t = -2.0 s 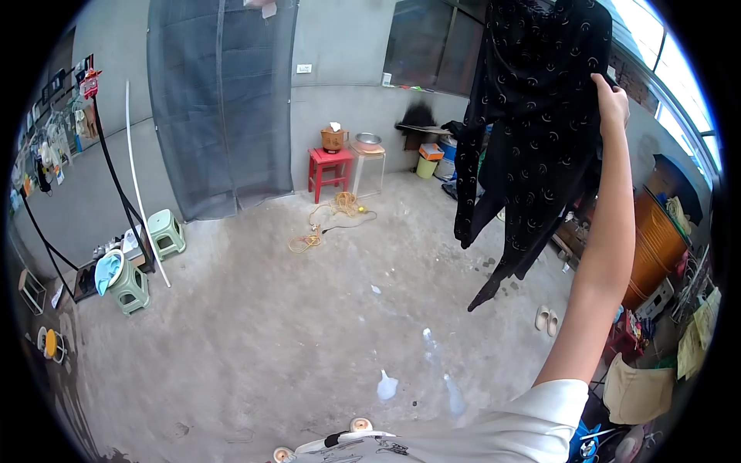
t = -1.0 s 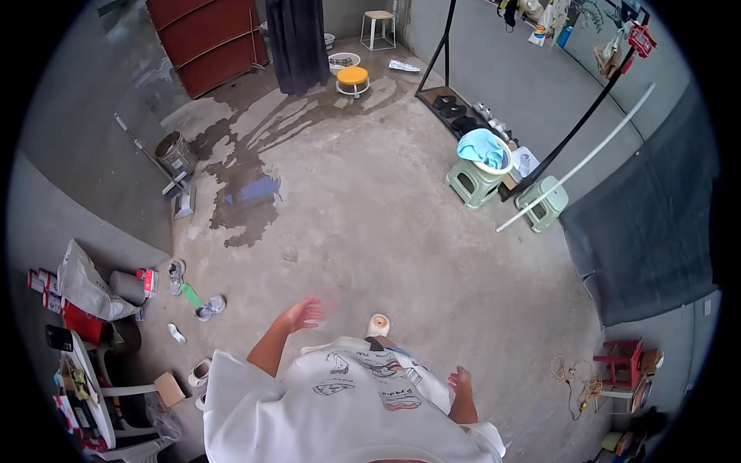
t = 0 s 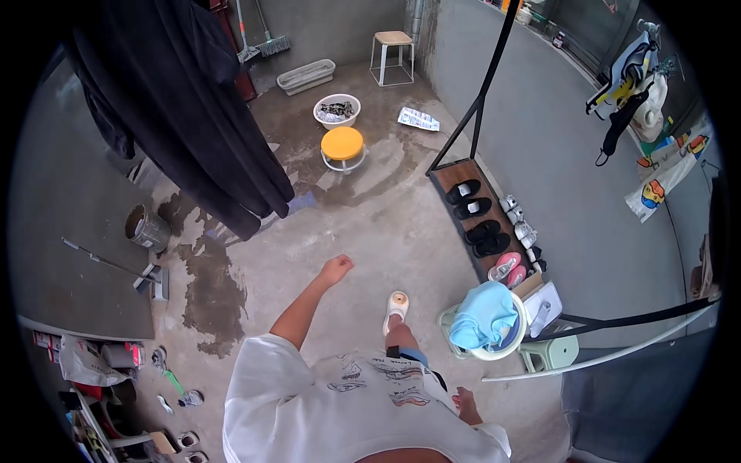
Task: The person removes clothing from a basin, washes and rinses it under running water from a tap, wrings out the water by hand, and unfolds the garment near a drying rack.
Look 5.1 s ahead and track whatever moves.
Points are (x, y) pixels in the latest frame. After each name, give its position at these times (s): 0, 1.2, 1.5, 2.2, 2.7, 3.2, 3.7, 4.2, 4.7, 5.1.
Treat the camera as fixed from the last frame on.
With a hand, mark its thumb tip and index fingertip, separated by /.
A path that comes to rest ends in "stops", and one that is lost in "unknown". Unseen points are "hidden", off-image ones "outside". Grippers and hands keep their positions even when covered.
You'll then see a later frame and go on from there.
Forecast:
black and beige floral garment: (337, 110) (337, 110) (337, 110) (334, 108) (332, 62) (334, 1) outside outside outside (396, 5)
left hand: (351, 268)/(348, 269) (351, 88)/(351, 93) (349, 101)/(348, 108) (339, 102)/(337, 104) (330, 56)/(329, 57) outside outside outside outside outside
right hand: (457, 385)/(456, 389) (445, 107)/(446, 111) (404, 44)/(403, 46) (352, 74)/(351, 76) (369, 46)/(368, 49) (385, 35)/(385, 36) (356, 11)/(352, 11) outside outside outside

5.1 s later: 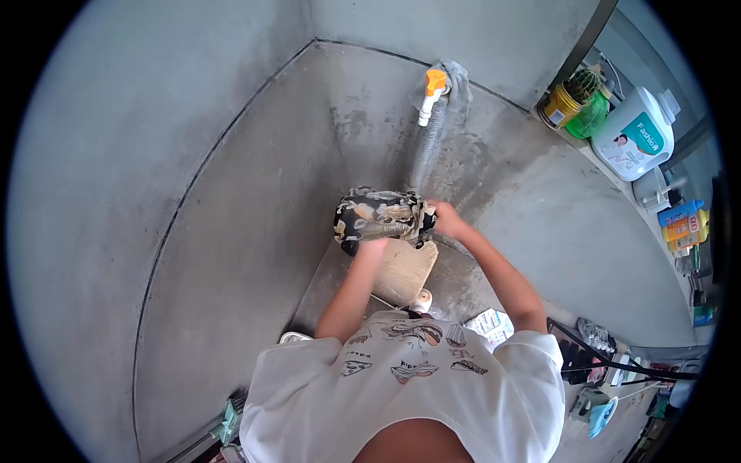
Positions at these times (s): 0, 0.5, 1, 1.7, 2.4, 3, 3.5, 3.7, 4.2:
black and beige floral garment: (383, 216) (391, 217) (389, 247) (416, 188) (414, 170) (374, 118) (396, 199) (417, 202) (444, 198)
left hand: (371, 200)/(385, 192) (376, 202)/(387, 193) (383, 234)/(393, 227) (402, 172)/(414, 170) (435, 127)/(444, 110) (422, 24)/(438, 3) (380, 183)/(392, 182) (383, 193)/(396, 188) (434, 187)/(434, 182)
right hand: (421, 222)/(418, 210) (420, 84)/(434, 74) (433, 90)/(423, 75) (438, 93)/(424, 74) (417, 173)/(392, 188) (410, 188)/(388, 194) (395, 179)/(389, 182) (386, 187)/(394, 199) (458, 212)/(447, 221)

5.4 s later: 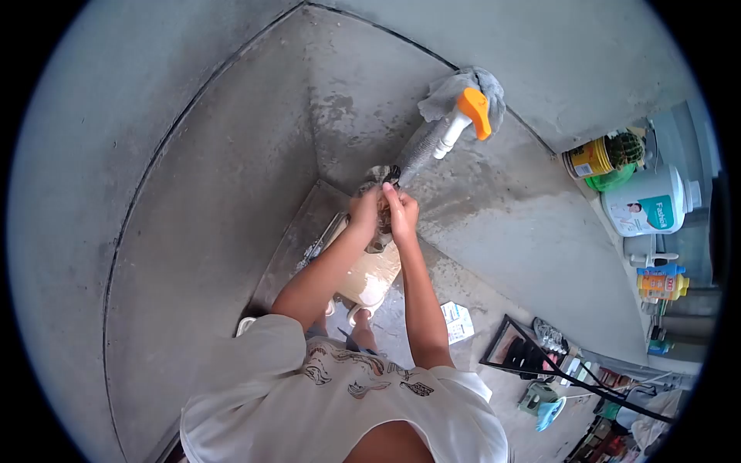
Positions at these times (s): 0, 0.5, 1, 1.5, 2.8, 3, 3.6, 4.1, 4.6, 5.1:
black and beige floral garment: (382, 199) (378, 198) (410, 165) (402, 197) (427, 217) (405, 222) (439, 208) (381, 214) (387, 221) (388, 216)
left hand: (377, 187)/(384, 191) (360, 159)/(356, 169) (405, 77)/(419, 112) (416, 165)/(414, 181) (372, 203)/(389, 193) (403, 208)/(405, 204) (499, 205)/(462, 198) (339, 199)/(358, 194) (376, 195)/(390, 198) (367, 181)/(388, 186)
right hand: (388, 193)/(387, 200) (420, 192)/(420, 204) (394, 242)/(409, 215) (407, 181)/(404, 164) (515, 173)/(509, 186) (442, 198)/(428, 192) (427, 207)/(401, 186) (407, 199)/(404, 190) (385, 199)/(386, 199) (399, 213)/(426, 196)

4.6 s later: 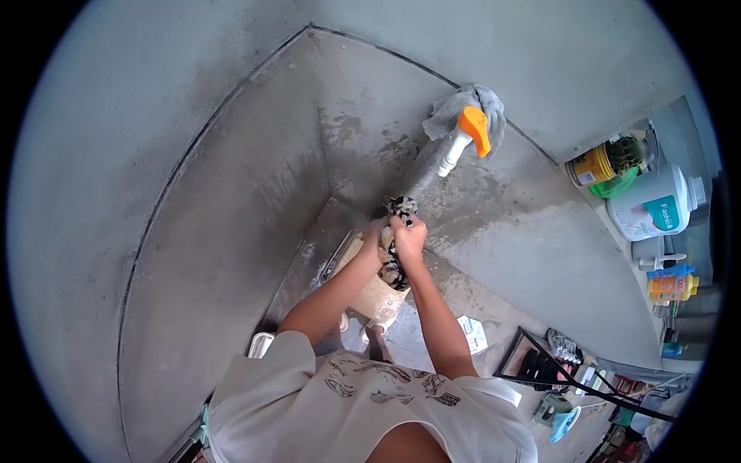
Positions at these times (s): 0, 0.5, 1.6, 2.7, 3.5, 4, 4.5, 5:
black and beige floral garment: (397, 237) (397, 233) (401, 185) (402, 230) (390, 228) (415, 210) (396, 225) (431, 222)
left hand: (386, 213)/(399, 215) (377, 200)/(397, 204) (417, 163)/(422, 152) (378, 202)/(391, 199) (388, 201)/(383, 209) (415, 198)/(421, 195) (410, 220)/(404, 208) (431, 202)/(434, 194)
right hand: (394, 217)/(395, 216) (408, 229)/(434, 212) (401, 217)/(400, 205) (438, 216)/(434, 212) (395, 220)/(400, 215) (412, 224)/(429, 195) (413, 215)/(406, 214) (439, 212)/(426, 214)

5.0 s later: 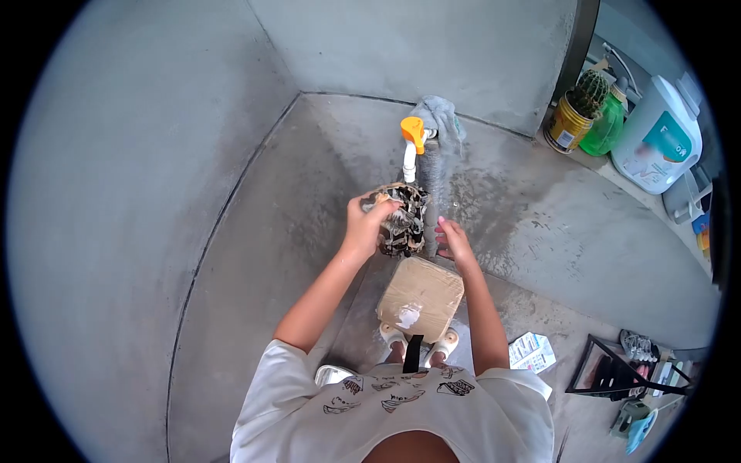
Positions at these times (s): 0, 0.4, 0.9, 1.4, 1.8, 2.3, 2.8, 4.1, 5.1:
black and beige floral garment: (399, 220) (424, 247) (374, 214) (391, 238) (427, 229) (407, 243) (429, 257) (413, 250) (406, 255)
left hand: (393, 203)/(398, 197) (392, 221)/(391, 204) (294, 207)/(301, 190) (372, 239)/(394, 230) (400, 213)/(417, 205) (389, 246)/(390, 240) (414, 222)/(414, 216) (378, 231)/(397, 227) (362, 157)/(357, 157)
right hand: (441, 219)/(438, 225) (437, 221)/(415, 212) (438, 249)/(428, 241) (403, 218)/(390, 212) (462, 227)/(459, 217) (420, 231)/(407, 220) (443, 241)/(435, 240) (445, 238)/(426, 242) (420, 232)/(395, 227)

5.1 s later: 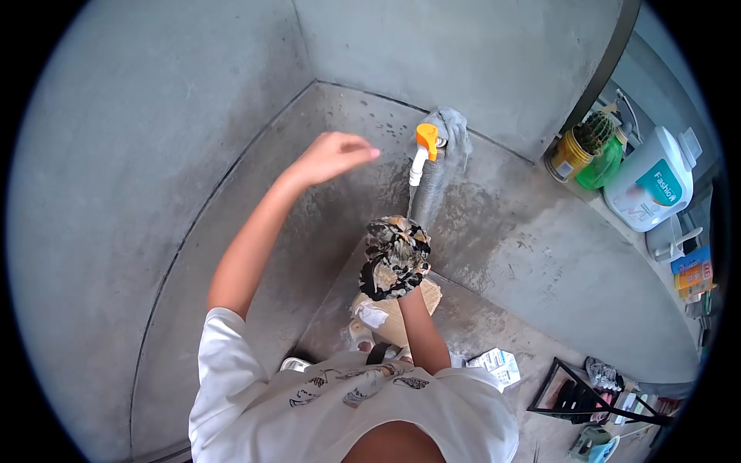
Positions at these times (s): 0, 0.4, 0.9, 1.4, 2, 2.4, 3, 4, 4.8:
black and beige floral garment: (396, 257) (400, 246) (400, 230) (400, 225) (408, 241) (410, 260) (465, 331) outside outside
left hand: (377, 154)/(368, 153) (446, 163)/(425, 138) (436, 151)/(424, 133) (432, 151)/(422, 134) (411, 145)/(416, 127) (401, 201)/(410, 192) (397, 320)/(402, 313) outside outside
right hand: (412, 236)/(388, 228) (418, 225)/(393, 215) (417, 210)/(400, 199) (423, 215)/(407, 201) (420, 227)/(413, 217) (426, 251)/(415, 244) (500, 355)/(511, 332) outside outside

